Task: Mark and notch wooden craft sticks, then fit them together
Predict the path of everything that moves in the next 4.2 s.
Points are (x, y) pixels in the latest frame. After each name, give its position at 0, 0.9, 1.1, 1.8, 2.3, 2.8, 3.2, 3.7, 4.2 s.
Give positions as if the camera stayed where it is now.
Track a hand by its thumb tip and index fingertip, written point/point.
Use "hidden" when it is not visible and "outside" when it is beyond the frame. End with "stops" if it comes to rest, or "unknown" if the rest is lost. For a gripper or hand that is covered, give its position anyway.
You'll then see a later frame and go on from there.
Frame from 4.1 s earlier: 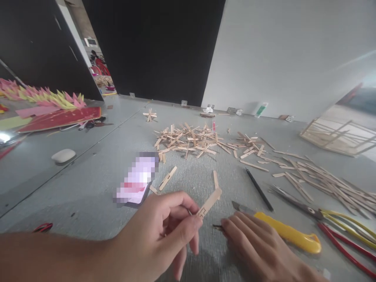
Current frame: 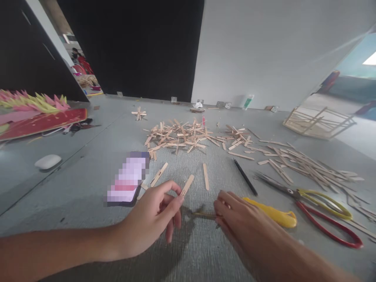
marked wooden craft stick: (184, 190) (188, 202) (187, 202) (186, 202) (184, 198) (187, 202) (181, 198) (180, 198) (177, 196)
thin metal needle file: (208, 216) (201, 215) (200, 215) (192, 212) (191, 205) (192, 207) (186, 204) (185, 202) (181, 200)
left hand: (186, 195)/(181, 205) (186, 209)/(180, 232) (186, 209)/(180, 232) (185, 211)/(177, 231) (185, 205)/(179, 226) (188, 209)/(177, 231) (185, 205)/(177, 227) (183, 206)/(175, 227) (181, 205)/(174, 224)
right hand: (224, 215)/(219, 225) (231, 244)/(210, 217) (230, 246)/(208, 216) (234, 245)/(204, 214) (227, 235)/(197, 205) (234, 240)/(196, 202) (227, 240)/(191, 204) (227, 241)/(191, 207) (215, 224)/(185, 202)

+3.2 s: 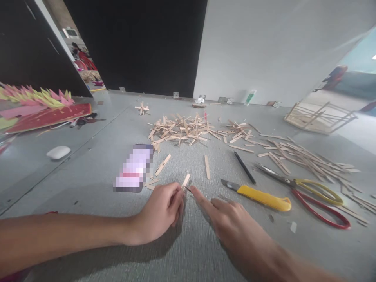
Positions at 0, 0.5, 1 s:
right hand: (226, 222)/(193, 191) (226, 222)/(194, 193) (216, 207)/(188, 189)

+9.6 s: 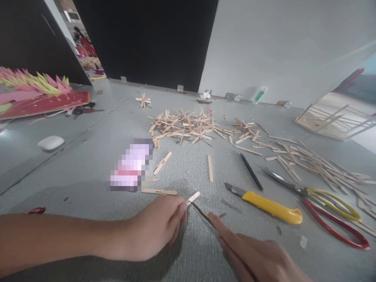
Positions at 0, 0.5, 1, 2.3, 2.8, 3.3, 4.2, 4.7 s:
marked wooden craft stick: (190, 200) (189, 198) (188, 199) (184, 197) (187, 199) (184, 197) (182, 196) (184, 194)
thin metal needle file: hidden (213, 215) (214, 218) hidden (193, 207) (189, 204) (188, 197) (191, 195)
left hand: (190, 205)/(179, 230) (187, 206)/(175, 234) (188, 206)/(174, 235) (182, 211)/(178, 222) (190, 207)/(189, 200) (191, 205)/(189, 205) (187, 204)/(186, 206) (188, 205)/(188, 204)

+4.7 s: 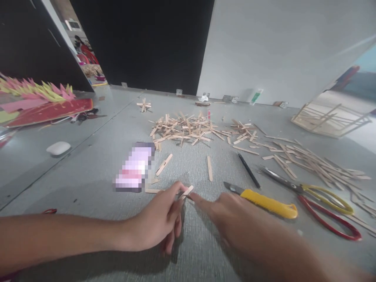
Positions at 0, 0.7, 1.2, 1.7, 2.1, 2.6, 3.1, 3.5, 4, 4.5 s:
marked wooden craft stick: (185, 193) (185, 183) (186, 179) (181, 176) (182, 174) (193, 175) (200, 189) (203, 200) (197, 191) (198, 199)
thin metal needle file: (190, 193) (192, 189) (262, 180) (214, 181) (219, 182) stops
left hand: (189, 203)/(189, 202) (186, 198)/(185, 179) (183, 193)/(186, 180) (183, 183)/(184, 174) (186, 180)/(182, 192) (169, 181)/(190, 171) (169, 204)/(183, 192) (183, 198)/(190, 205) (185, 193)/(192, 200) (195, 196)/(194, 214)

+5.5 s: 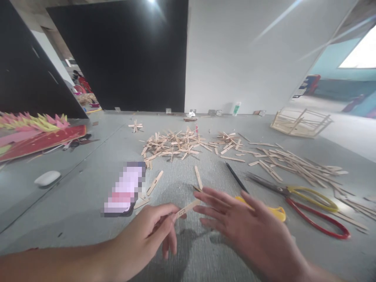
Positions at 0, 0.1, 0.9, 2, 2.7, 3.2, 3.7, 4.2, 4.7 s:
marked wooden craft stick: (184, 211) (184, 209) (183, 208) (182, 218) (180, 217) (186, 226) stops
thin metal needle file: (197, 189) (197, 189) (197, 189) (219, 205) (226, 217) (214, 229) (201, 228) (200, 231) (195, 230)
left hand: (181, 212)/(180, 235) (181, 212)/(179, 236) (179, 211)/(181, 232) (175, 227)/(176, 225) (180, 223)/(183, 207) (185, 238)/(189, 212) (185, 235)/(189, 214) (185, 236)/(190, 214) (187, 237)/(190, 209)
right hand: (235, 201)/(199, 192) (244, 187)/(200, 176) (240, 191)/(201, 177) (222, 211)/(227, 221) (235, 224)/(222, 216) (228, 237)/(210, 226) (225, 240)/(204, 225) (221, 246)/(202, 232) (223, 252)/(201, 235)

